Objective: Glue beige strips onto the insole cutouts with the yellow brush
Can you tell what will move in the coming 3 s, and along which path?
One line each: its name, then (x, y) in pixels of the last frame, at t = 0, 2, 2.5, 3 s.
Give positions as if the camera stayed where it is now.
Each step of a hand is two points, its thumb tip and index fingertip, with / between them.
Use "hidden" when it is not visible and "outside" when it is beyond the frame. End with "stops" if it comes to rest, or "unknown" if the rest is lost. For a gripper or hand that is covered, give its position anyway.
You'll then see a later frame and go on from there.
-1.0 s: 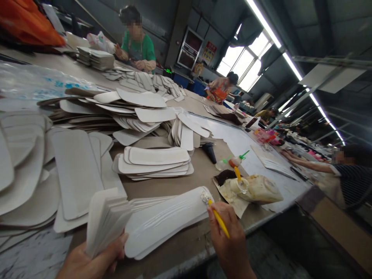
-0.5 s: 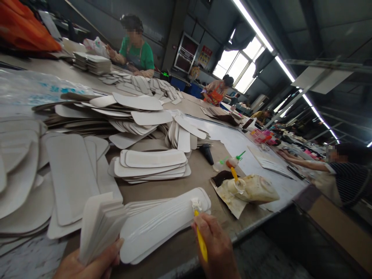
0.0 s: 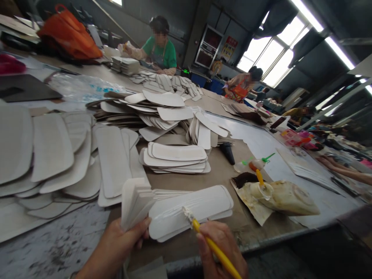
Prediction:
yellow glue brush: (210, 243) (199, 240) (197, 236) (196, 231)
bundle of beige strips: (135, 206) (138, 249) (104, 240) (124, 207)
beige strip: hidden (175, 234) (177, 240) (178, 246)
left hand: (153, 215)/(144, 237) (165, 263)/(164, 271) (134, 233)/(134, 235) (143, 215)/(141, 223)
right hand: (205, 235)/(200, 230) (179, 235)/(178, 235) unknown

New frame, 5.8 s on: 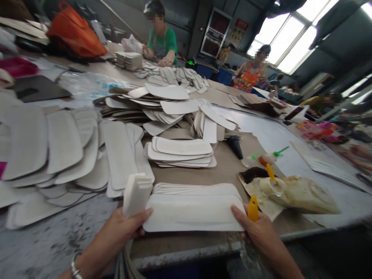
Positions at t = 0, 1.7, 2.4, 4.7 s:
yellow glue brush: (252, 215) (225, 208) (207, 211) (210, 241)
bundle of beige strips: (136, 200) hidden (138, 200) (131, 210)
white insole cutout: (195, 213) (114, 159) stops
beige strip: (195, 213) (114, 159) stops
right hand: (230, 204)/(234, 217) (249, 188)/(218, 194) (194, 202)/(196, 207) (202, 228)/(198, 225)

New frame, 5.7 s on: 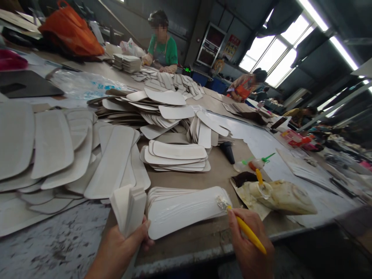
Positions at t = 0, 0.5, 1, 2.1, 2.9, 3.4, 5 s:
yellow glue brush: (243, 226) (260, 234) (182, 232) (240, 245) (171, 202) (167, 203) (244, 211)
bundle of beige strips: (129, 213) (130, 212) (128, 223) (110, 241) (130, 203) (135, 199) (138, 200)
beige strip: hidden hidden hidden (219, 243) (175, 224) (178, 227) (187, 215)
left hand: (153, 220)/(147, 224) (154, 218)/(147, 225) (153, 236)/(149, 260) (146, 238)/(138, 247) (148, 213)/(146, 222) (153, 209)/(146, 219) (157, 210)/(142, 225)
right hand: (233, 215)/(231, 214) (245, 218)/(244, 214) (149, 241)/(155, 238) (217, 231)/(215, 235) (163, 209)/(169, 215) (164, 209)/(164, 215) (234, 203)/(235, 213)

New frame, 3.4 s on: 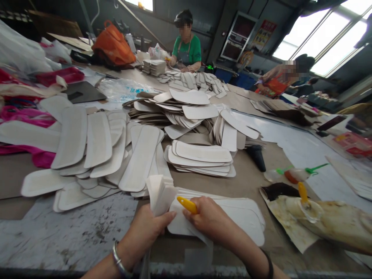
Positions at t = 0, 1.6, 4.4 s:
yellow glue brush: (189, 206) (283, 234) (273, 264)
bundle of beige strips: (160, 198) (163, 200) (131, 217)
white insole cutout: (216, 219) (211, 224) (193, 225)
beige strip: (201, 235) (208, 223) (193, 225)
left hand: (177, 212)/(169, 220) (180, 213)/(165, 225) (148, 221)/(135, 233)
right hand: (186, 212)/(186, 219) (268, 221)/(268, 233) (262, 234)/(250, 244)

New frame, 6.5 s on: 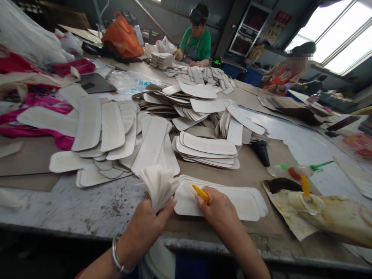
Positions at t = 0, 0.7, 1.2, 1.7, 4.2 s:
yellow glue brush: (203, 195) (201, 194) (200, 193) (200, 201) (266, 221)
bundle of beige strips: (158, 190) (199, 225) (201, 243) (155, 193) (147, 194)
left hand: (176, 204)/(173, 203) (173, 227)/(187, 220) (178, 242)/(180, 252) (173, 191)/(167, 213) (175, 197)/(168, 205)
right hand: (202, 197)/(200, 201) (200, 196)/(198, 199) (200, 197)/(198, 199) (202, 205)/(196, 207) (286, 205)/(260, 203)

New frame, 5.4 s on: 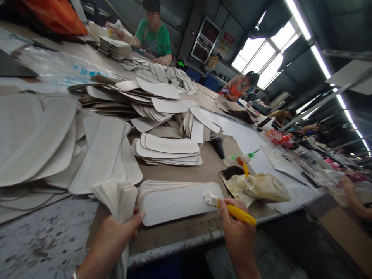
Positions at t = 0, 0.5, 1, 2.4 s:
yellow glue brush: (232, 211) (222, 217) (205, 231) (217, 219)
bundle of beige strips: (119, 205) (120, 205) (133, 218) (98, 240)
left hand: (145, 210)/(137, 211) (148, 212)/(141, 213) (154, 231)/(156, 246) (133, 235)/(121, 263)
right hand: (222, 200)/(221, 202) (216, 206)/(214, 205) (196, 224)/(186, 233) (209, 202)/(210, 205)

